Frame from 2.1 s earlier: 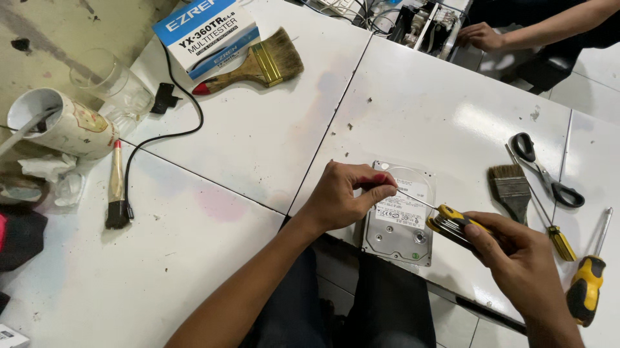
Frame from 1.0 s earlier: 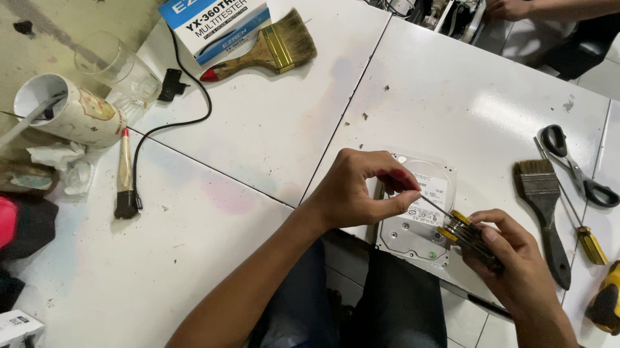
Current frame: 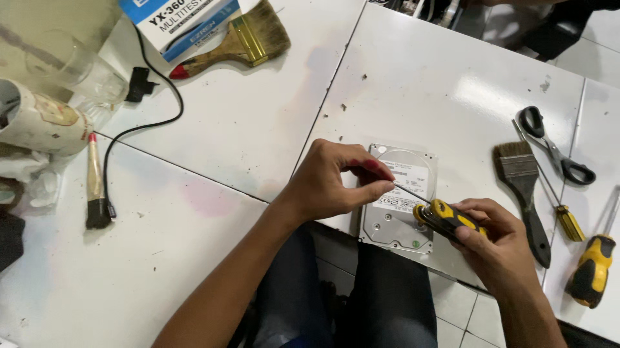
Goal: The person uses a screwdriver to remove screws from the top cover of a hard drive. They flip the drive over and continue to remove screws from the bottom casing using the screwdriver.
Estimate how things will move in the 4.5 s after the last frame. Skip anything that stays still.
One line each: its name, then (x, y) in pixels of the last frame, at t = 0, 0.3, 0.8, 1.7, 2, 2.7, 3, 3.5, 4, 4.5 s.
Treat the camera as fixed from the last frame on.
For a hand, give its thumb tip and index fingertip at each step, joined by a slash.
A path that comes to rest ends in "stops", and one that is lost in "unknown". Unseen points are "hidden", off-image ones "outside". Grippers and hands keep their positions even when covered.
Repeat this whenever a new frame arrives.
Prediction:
yellow and black folding screwdriver set: (451, 221) (477, 207) (502, 191) (483, 200) (467, 201) (468, 196) (488, 199) (484, 201) (480, 202) (478, 204)
left hand: (392, 185)/(391, 180) (397, 187)/(397, 181) (407, 190)/(408, 183) (422, 202)/(419, 193) (417, 198)/(418, 195) (422, 188)/(421, 171) (326, 137)/(328, 132) (260, 181)/(267, 180) (334, 150)/(331, 131) (318, 143)/(324, 142)
right hand: (458, 230)/(459, 210) (488, 218)/(494, 192) (520, 199)/(526, 174) (506, 200)/(498, 187) (490, 199)/(479, 193) (490, 198)/(487, 195) (511, 199)/(502, 189) (502, 204)/(502, 189) (493, 207)/(498, 200) (487, 209)/(496, 195)

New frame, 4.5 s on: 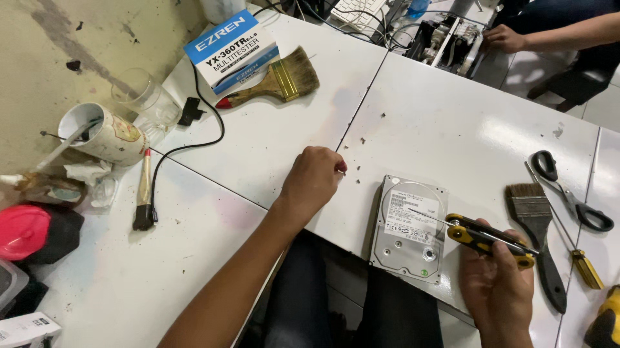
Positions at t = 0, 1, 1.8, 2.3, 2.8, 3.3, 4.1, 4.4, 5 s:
yellow and black folding screwdriver set: (488, 241) (485, 246) (477, 245) (500, 244) (505, 229) (466, 212) stops
small metal screw: (344, 174) (372, 195) (378, 205) (395, 206) hidden hidden (413, 233) (407, 242) hidden
left hand: (338, 172)/(343, 171) (371, 199)/(367, 189) (376, 215)/(371, 197) (393, 216)/(390, 199) (404, 208)/(402, 196) (416, 232)/(417, 223) (412, 239)/(423, 194) (400, 206)/(404, 191) (396, 210)/(404, 199)
right hand: (497, 246)/(506, 234) (487, 250)/(509, 238) (476, 253)/(505, 238) (499, 254)/(532, 238) (487, 229)/(540, 239) (451, 243)/(455, 227) (417, 244)/(419, 241) (416, 254)/(409, 247) (406, 252)/(398, 248)

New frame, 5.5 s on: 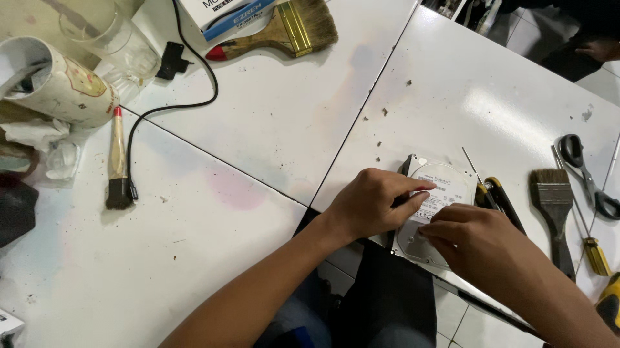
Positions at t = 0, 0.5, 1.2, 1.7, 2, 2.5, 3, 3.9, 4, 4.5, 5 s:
yellow and black folding screwdriver set: (497, 200) (501, 209) (503, 209) (559, 246) (567, 254) (600, 246) (514, 214) (533, 210) stops
silver hard drive: (434, 214) (434, 214) (434, 214) (434, 214) (434, 214) (434, 214) (434, 214) (439, 216) (442, 214) (419, 213) (425, 211)
left hand: (424, 197)/(433, 184) (427, 213)/(439, 191) (427, 231)/(444, 190) (421, 217)/(441, 192) (421, 219)/(435, 208) (418, 221)/(403, 236) (434, 223)/(424, 222) (443, 205)/(435, 198) (447, 204)/(438, 195) (456, 204)/(440, 197) (466, 212)/(462, 201)
right hand: (425, 239)/(418, 237) (475, 222)/(484, 197) (493, 227)/(507, 194) (561, 261)/(567, 229) (561, 274)/(575, 226) (595, 257)/(616, 225) (495, 229)/(521, 218) (436, 216)/(429, 204) (439, 214)/(433, 203) (442, 216)/(439, 213) (451, 216)/(441, 210)

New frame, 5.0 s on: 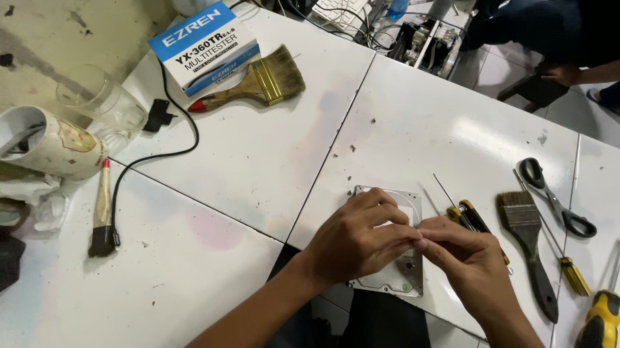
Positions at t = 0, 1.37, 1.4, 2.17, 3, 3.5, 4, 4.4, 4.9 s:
yellow and black folding screwdriver set: (476, 225) (476, 225) (476, 225) (476, 225) (476, 225) (482, 235) (546, 277) (548, 325) (539, 319)
silver hard drive: (387, 241) (389, 236) (389, 236) (390, 237) (391, 233) (391, 229) (390, 226) (389, 221) (390, 221)
small metal screw: (419, 235) (423, 283) (423, 283) (423, 285) (425, 278) hidden hidden hidden hidden
left hand: (421, 240)/(417, 230) (407, 292)/(426, 261) (408, 292)/(425, 261) (409, 291)/(423, 263) (426, 281)/(422, 286) (421, 276)/(424, 283) (421, 276)/(427, 273) (416, 269)/(417, 271) (417, 269)/(417, 270)
right hand: (419, 244)/(409, 239) (426, 292)/(425, 287) (426, 292)/(425, 288) (423, 295)/(423, 285) (437, 298)/(429, 271) (472, 255)/(488, 220) (538, 285)/(557, 259) (545, 346)/(556, 300) (529, 330)/(542, 291)

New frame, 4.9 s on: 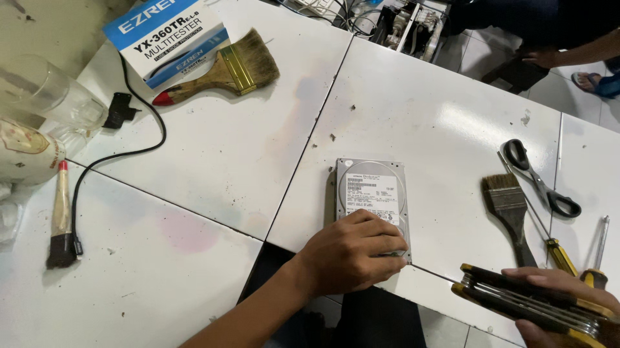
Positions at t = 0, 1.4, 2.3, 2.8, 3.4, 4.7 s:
yellow and black folding screwdriver set: (528, 305) (528, 294) (525, 292) (523, 293) (518, 293) (478, 262)
right hand: (517, 315)/(529, 274) (517, 298)/(531, 267) (515, 304)/(546, 269) (512, 303)/(539, 266) (501, 303)/(526, 261) (473, 269)/(492, 242)

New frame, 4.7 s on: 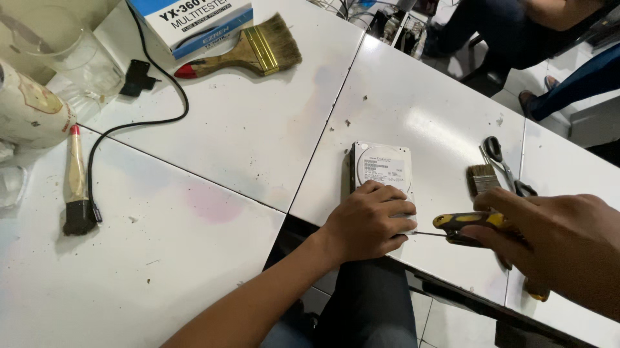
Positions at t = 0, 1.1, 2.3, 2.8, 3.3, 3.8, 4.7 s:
right hand: (470, 235)/(485, 214) (488, 240)/(481, 221) (487, 265)/(480, 208) (469, 243)/(470, 199) (477, 212)/(498, 209) (486, 226)/(487, 209) (503, 252)/(470, 239)

